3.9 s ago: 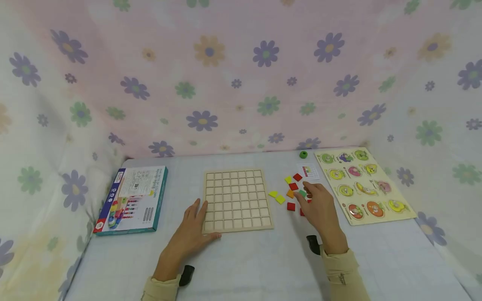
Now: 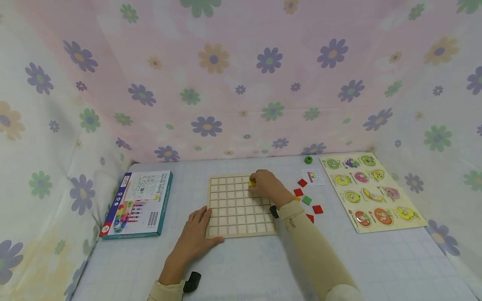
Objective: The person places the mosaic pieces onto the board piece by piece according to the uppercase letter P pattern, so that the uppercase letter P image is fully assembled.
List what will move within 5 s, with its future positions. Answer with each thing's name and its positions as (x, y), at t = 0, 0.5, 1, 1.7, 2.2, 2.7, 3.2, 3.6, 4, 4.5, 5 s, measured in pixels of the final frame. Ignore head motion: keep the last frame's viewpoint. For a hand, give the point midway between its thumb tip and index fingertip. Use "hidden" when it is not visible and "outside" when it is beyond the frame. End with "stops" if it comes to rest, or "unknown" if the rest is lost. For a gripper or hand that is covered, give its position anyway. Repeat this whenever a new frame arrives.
right hand: (254, 186) (250, 188) (250, 190) (249, 191) (249, 191) (249, 189) (249, 186) (261, 183) (286, 188) (304, 197) (304, 201)

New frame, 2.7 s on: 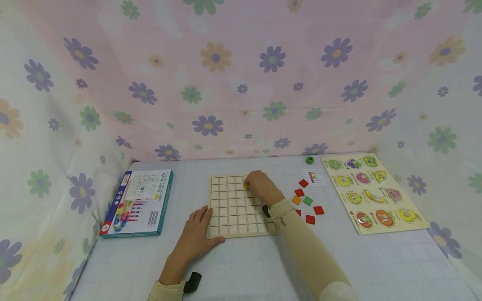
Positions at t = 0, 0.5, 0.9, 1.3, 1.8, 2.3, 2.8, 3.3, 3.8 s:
right hand: (250, 189) (250, 186) (263, 183) (288, 188) (305, 197) (305, 202) stops

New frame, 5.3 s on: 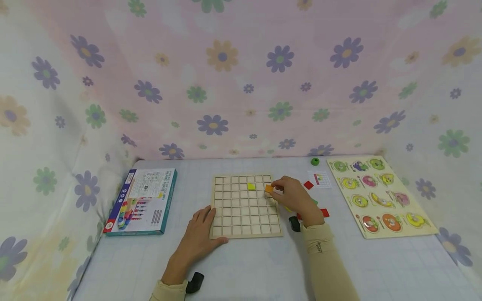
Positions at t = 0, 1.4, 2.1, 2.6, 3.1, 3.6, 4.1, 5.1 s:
orange square mosaic tile: (269, 190) (243, 187) stops
right hand: (275, 192) (248, 188) (247, 188) (247, 188) (251, 184) (272, 181) (304, 188) (309, 197)

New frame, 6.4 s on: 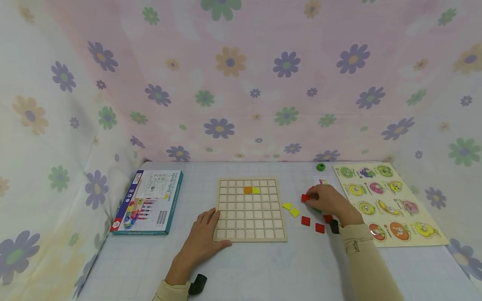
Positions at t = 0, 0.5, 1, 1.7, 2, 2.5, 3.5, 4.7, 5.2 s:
red square mosaic tile: (305, 198) (296, 192) (275, 187) (249, 190) (245, 190) (241, 190) stops
right hand: (311, 201) (301, 195) (281, 191) (254, 192) (248, 193) (245, 192) (244, 193) (274, 183) (314, 190)

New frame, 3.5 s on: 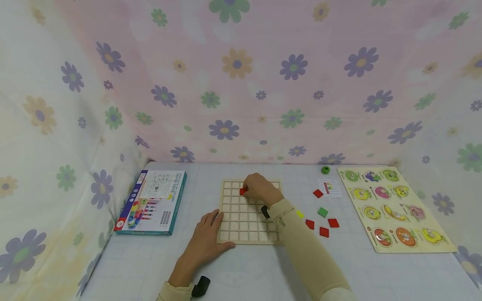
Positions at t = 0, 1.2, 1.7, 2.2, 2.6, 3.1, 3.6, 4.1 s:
right hand: (248, 195) (279, 186) (319, 193) (326, 197) (325, 198) stops

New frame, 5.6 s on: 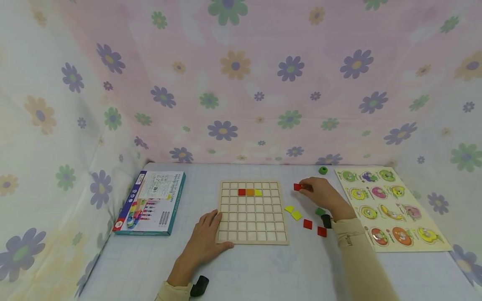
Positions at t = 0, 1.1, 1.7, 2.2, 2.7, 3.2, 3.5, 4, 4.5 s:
red square mosaic tile: (297, 187) (255, 192) (243, 200) stops
right hand: (304, 190) (262, 195) (252, 203) (247, 203) (247, 203) (247, 202) (246, 201) (260, 201) (305, 210)

